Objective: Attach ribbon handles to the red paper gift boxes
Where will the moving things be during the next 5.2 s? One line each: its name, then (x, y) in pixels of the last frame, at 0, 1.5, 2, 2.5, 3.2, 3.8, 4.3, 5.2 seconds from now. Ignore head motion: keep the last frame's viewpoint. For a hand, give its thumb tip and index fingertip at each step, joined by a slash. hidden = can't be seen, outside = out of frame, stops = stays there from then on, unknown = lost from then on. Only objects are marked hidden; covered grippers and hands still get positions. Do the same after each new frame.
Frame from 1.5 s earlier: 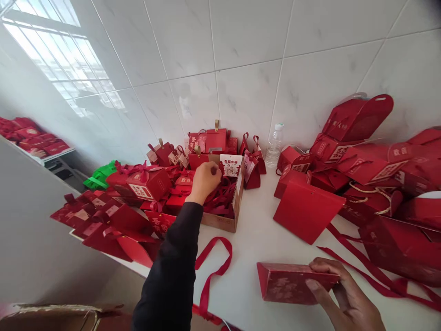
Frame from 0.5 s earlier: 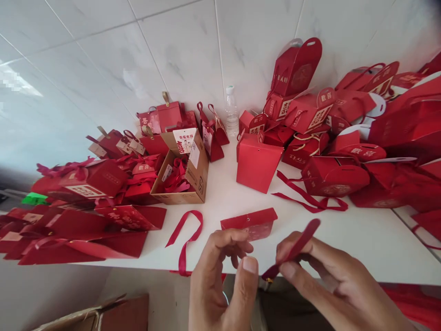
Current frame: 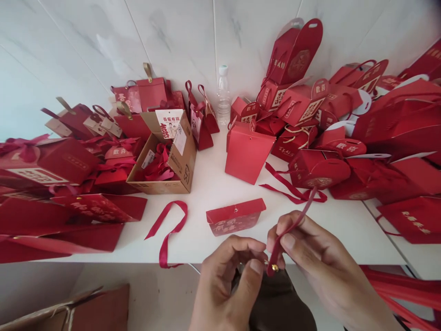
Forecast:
dark red strap handle: (291, 228) (322, 256) (279, 253) (269, 252) (270, 248) (269, 248) (272, 248) (284, 250)
left hand: (264, 256)/(268, 253) (223, 210)/(219, 205) (231, 210)/(234, 210) (232, 214)/(237, 211) (232, 215)/(238, 211) (232, 215)/(239, 211) (232, 214)/(240, 209) (240, 220)/(241, 219)
right hand: (283, 234)/(278, 238) (264, 233)/(257, 229) (253, 220)/(245, 218) (249, 216)/(242, 215) (250, 215)/(242, 218) (249, 217)/(240, 216) (250, 219)/(239, 215) (251, 221)/(242, 216)

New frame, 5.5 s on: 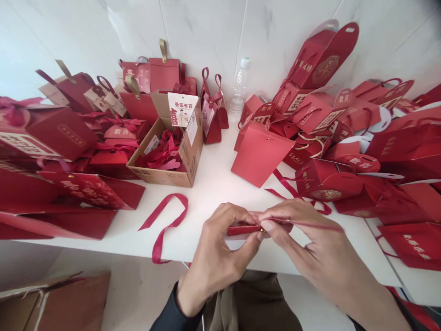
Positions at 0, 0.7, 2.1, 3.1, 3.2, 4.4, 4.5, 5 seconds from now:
red gift box with gold characters: (245, 231) (261, 229) (250, 232) (248, 230) stops
dark red strap handle: (300, 222) (276, 198) (271, 221) (273, 234) (273, 234) (273, 225) (273, 224) (272, 219)
right hand: (265, 222)/(260, 222) (293, 201)/(277, 182) (265, 216)/(261, 215) (270, 231)/(262, 228) (272, 229)/(262, 226) (270, 226)/(256, 215) (271, 227)/(256, 215) (266, 229)/(256, 215)

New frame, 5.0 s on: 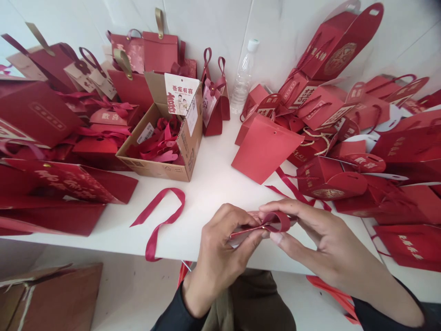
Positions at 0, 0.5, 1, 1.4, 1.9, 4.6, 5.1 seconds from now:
red gift box with gold characters: (254, 229) (254, 230) (254, 229) (254, 228) (251, 231) (123, 250) (114, 208)
dark red strap handle: (279, 221) (277, 218) (279, 222) (282, 227) (282, 237) (63, 248) (54, 199)
left hand: (265, 230)/(259, 228) (264, 230)/(259, 227) (263, 229)/(259, 227) (262, 229)/(261, 220) (264, 233)/(263, 229) (81, 251)/(90, 243) (72, 214)/(79, 205)
right hand: (273, 232)/(262, 216) (271, 229)/(259, 209) (270, 229)/(263, 221) (272, 228)/(264, 221) (271, 238)/(265, 234) unknown

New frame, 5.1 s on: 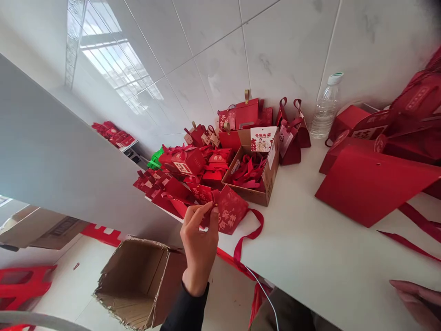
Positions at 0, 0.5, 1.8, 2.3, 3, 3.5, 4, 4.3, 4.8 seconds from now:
red gift box with gold characters: (229, 210) (231, 207) (236, 202) stops
dark red strap handle: (212, 200) (214, 199) (217, 189) (217, 189) hidden hidden hidden hidden hidden
red satin ribbon: (254, 228) (254, 228) (222, 120) (265, 164) (302, 187) (280, 171) (250, 138) hidden hidden
small open cardboard box of ribbons: (252, 170) (252, 170) (252, 170) (252, 170) (284, 174) stops
left hand: (214, 208)/(216, 204) (217, 204)/(215, 200) (226, 108)/(219, 109) (282, 167)/(285, 171) (277, 170)/(275, 164) (266, 147)/(264, 150) (238, 118)/(244, 109) (262, 152)/(267, 143) (278, 177)/(275, 172)

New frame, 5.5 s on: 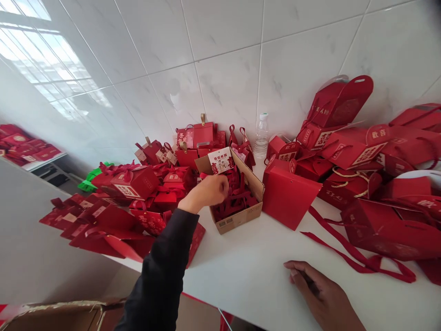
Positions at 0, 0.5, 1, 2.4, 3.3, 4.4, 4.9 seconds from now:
dark red strap handle: hidden hidden hidden (218, 167) (266, 214) (277, 243) (276, 245)
left hand: (220, 192)/(226, 193) (225, 201)/(220, 196) (224, 200)/(220, 193) (222, 169)/(223, 172) (232, 184)/(234, 178) (236, 193)/(244, 192) (234, 194)/(238, 193)
right hand: (292, 272)/(285, 268) (291, 272)/(285, 269) (292, 271)/(285, 269) (293, 268)/(285, 268) (269, 218)/(265, 223) (277, 245)/(276, 255) (277, 249)/(274, 256)

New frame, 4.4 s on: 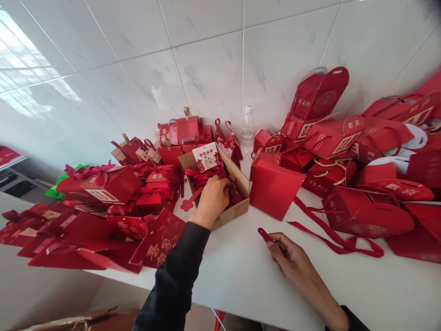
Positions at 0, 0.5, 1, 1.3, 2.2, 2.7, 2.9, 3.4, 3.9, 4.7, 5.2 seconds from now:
dark red strap handle: (265, 235) (264, 238) (263, 240) (263, 240) (272, 252) (276, 266) (274, 268) (273, 271) (275, 274) (276, 272) (290, 278)
left hand: (223, 190)/(232, 187) (221, 191)/(226, 189) (228, 193)/(229, 192) (227, 193)/(231, 192) (257, 254)/(254, 251) (268, 275)/(267, 245) (268, 276)/(270, 247) (270, 278)/(274, 249) (275, 281)/(274, 269) (273, 274)/(272, 277) (270, 266)/(266, 260)
right hand: (266, 238)/(264, 247) (266, 242)/(263, 249) (266, 243)/(264, 251) (266, 243)/(263, 250) (277, 248)/(277, 267) (277, 255)/(286, 283) (275, 259)/(288, 287) (274, 261)/(289, 289) (275, 266)/(290, 295) (277, 266)/(280, 288) (273, 273)/(270, 273)

